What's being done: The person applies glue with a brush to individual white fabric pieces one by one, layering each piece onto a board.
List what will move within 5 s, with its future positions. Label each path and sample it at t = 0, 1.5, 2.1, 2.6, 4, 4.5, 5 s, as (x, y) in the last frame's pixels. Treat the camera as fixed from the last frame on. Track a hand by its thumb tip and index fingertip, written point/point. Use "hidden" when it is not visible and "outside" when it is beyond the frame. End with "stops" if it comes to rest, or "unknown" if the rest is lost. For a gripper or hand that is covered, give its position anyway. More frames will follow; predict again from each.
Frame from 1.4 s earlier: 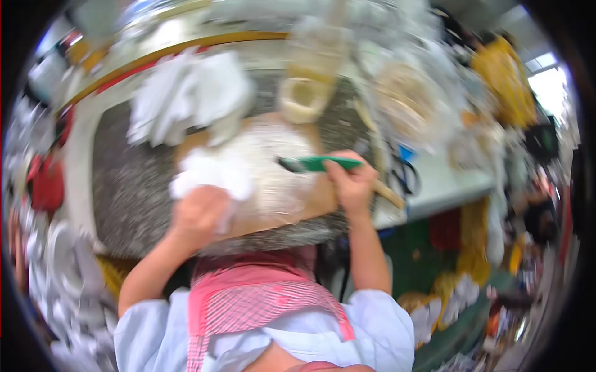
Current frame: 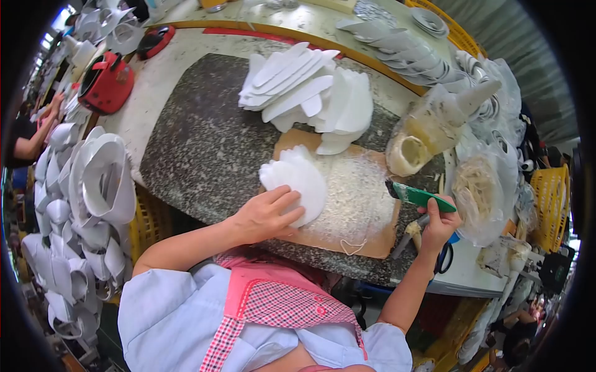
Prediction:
green glue brush: (419, 197) (341, 238) (344, 234) (365, 199) (429, 196) (406, 206) (351, 232)
white curved fabric piece: (307, 189) (322, 204) (323, 200) (323, 197) hidden hidden hidden
left hand: (290, 231)/(301, 208) (324, 179)/(327, 174) (330, 179)/(330, 173) (305, 226)/(309, 221) (319, 173)/(327, 165) (297, 226)/(310, 218) (306, 213)/(309, 208)
right hand: (429, 198)/(429, 196) (345, 241)/(347, 238) (350, 238)/(351, 235) (373, 200)/(373, 197) (437, 192)/(436, 192) (415, 201)/(415, 202) (355, 232)/(356, 229)

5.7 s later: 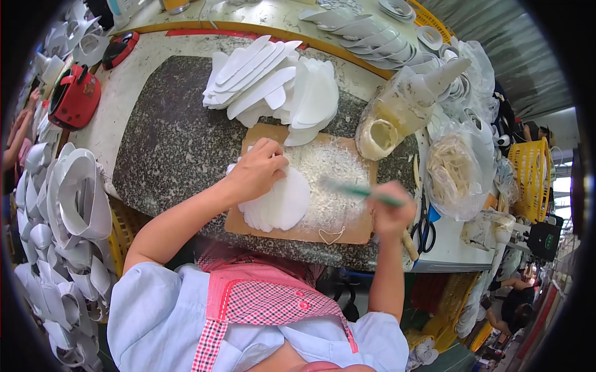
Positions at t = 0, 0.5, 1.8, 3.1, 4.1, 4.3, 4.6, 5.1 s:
green glue brush: (361, 192) (404, 182) (350, 206) (319, 196) (325, 189) (318, 190) (319, 207) (326, 200)
white curved fabric piece: (293, 197) (311, 160) (294, 94) (294, 94) (294, 94) (294, 94) (294, 94) hidden
white curved fabric piece: hidden hidden (332, 171) (295, 199) (293, 186) (292, 186) (301, 180) (310, 98)
left hand: (281, 173)/(286, 163) (288, 186)/(290, 180) (310, 175)/(330, 170) (289, 165)/(290, 159) (275, 230)/(282, 223) (272, 230)/(276, 224) (283, 186)/(282, 184) (283, 128)/(294, 121)
right hand: (370, 193)/(370, 192) (417, 178)/(416, 180) (358, 202)/(359, 200) (323, 202)/(326, 197) (338, 180)/(337, 178) (323, 188)/(323, 186) (327, 202)/(327, 202) (331, 195)/(331, 196)

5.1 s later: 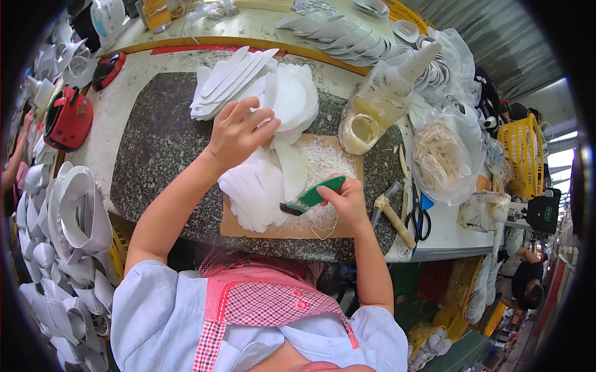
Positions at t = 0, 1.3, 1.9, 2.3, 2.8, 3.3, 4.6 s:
green glue brush: (314, 195) (301, 166) (274, 206) (278, 216) (281, 223) (286, 227) (368, 167)
white curved fabric piece: (290, 100) (274, 98) (274, 98) hidden hidden hidden hidden
white curved fabric piece: hidden hidden (270, 172) (273, 184) (271, 190) (279, 184) (282, 188)
left hand: (265, 130)/(274, 122) (253, 184)/(258, 175) (249, 165)/(256, 157) (274, 167)/(275, 155) (280, 161)/(279, 149) (277, 164)/(277, 148) (264, 183)/(261, 182)
right hand: (318, 190)/(319, 192) (307, 164)/(307, 160) (280, 210)/(279, 203) (283, 221)/(284, 214) (287, 231)/(284, 223) (295, 232)/(293, 225) (379, 170)/(379, 168)

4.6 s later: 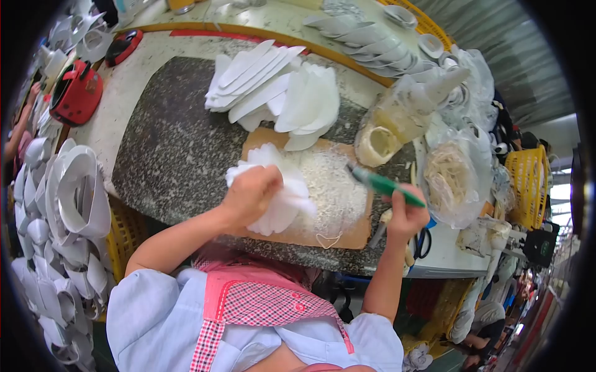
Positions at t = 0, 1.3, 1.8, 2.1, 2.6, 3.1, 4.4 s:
green glue brush: (384, 185) (334, 213) (360, 204) (357, 207) (338, 223) (335, 191) (310, 177)
white curved fabric piece: (293, 193) (310, 104) (294, 102) (294, 102) hidden hidden hidden
white curved fabric piece: hidden (285, 204) (290, 215) (304, 201) (315, 191) (296, 194) hidden
left hand: (276, 187)/(273, 186) (291, 113)/(304, 105) (266, 217)/(268, 206) (294, 167)/(298, 162) (300, 165)/(309, 163) (279, 224)/(282, 219) (260, 180)/(264, 170)
right hand: (395, 189)/(394, 187) (341, 213)/(344, 208) (372, 207)/(375, 203) (366, 206)/(368, 206) (345, 224)/(347, 220) (340, 191)/(340, 187) (318, 179)/(320, 174)

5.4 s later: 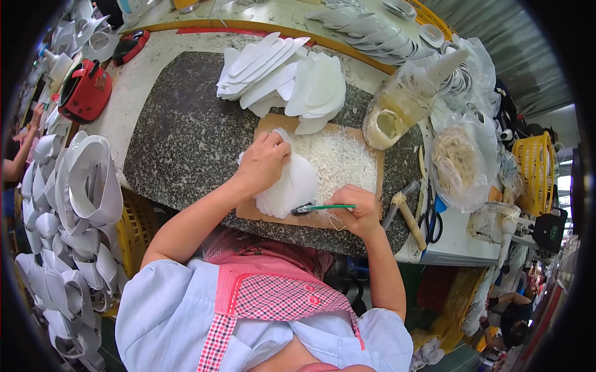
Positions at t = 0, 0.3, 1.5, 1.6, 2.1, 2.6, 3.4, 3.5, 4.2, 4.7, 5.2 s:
green glue brush: (322, 207) (325, 209) (335, 204) (322, 194) (318, 213) (378, 180) (318, 171) (318, 157) (308, 211) (415, 136) (404, 169)
white curved fabric piece: (301, 179) (300, 178) (313, 177) (312, 170) (302, 174) (308, 170) (315, 80) (309, 80) (309, 80) hidden hidden
white curved fabric piece: hidden hidden hidden hidden hidden hidden hidden hidden (291, 172) (318, 141) (308, 166)
left hand: (283, 159)/(287, 152) (279, 161)/(282, 152) (291, 191)/(291, 187) (298, 154)/(298, 153) (287, 153)/(294, 141) (283, 187)/(291, 179) (298, 93)/(313, 87) (290, 111)/(304, 103) (285, 143)/(290, 137) (276, 166)/(287, 160) (278, 199)/(286, 185)
right hand: (328, 209)/(330, 205) (332, 211)/(332, 206) (338, 202)/(340, 199) (332, 190)/(333, 188) (326, 215)/(325, 208) (378, 183)/(380, 179) (322, 171)/(325, 169) (322, 157)/(325, 154) (314, 220)/(313, 211) (418, 140)/(419, 142) (412, 165)/(412, 168)

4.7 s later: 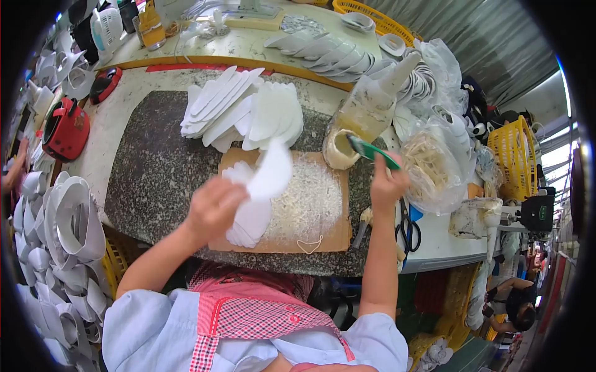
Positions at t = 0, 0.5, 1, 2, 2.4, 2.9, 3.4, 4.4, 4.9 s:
green glue brush: (372, 152) (364, 185) (290, 221) (250, 179) (319, 201) (284, 208) (274, 179) (264, 173) (276, 201)
white curved fabric piece: (271, 172) (269, 195) (264, 200) hidden hidden hidden hidden hidden hidden
white curved fabric piece: hidden hidden hidden (249, 202) (239, 160) (265, 197) (256, 115) stops
left hand: (235, 199)/(243, 194) (244, 229)/(249, 216) (250, 236)/(252, 228) (221, 184)/(221, 177) (215, 169)/(210, 165) (246, 230)/(246, 225) (236, 133)/(242, 126) (232, 165)/(235, 152) (231, 164)/(237, 151)
right hand: (375, 155)/(377, 157) (373, 181)/(373, 183) (297, 217)/(297, 215) (258, 183)/(255, 177) (326, 201)/(329, 197) (291, 206)/(292, 201) (277, 177)/(280, 173) (269, 177)/(269, 172) (281, 207)/(283, 201)

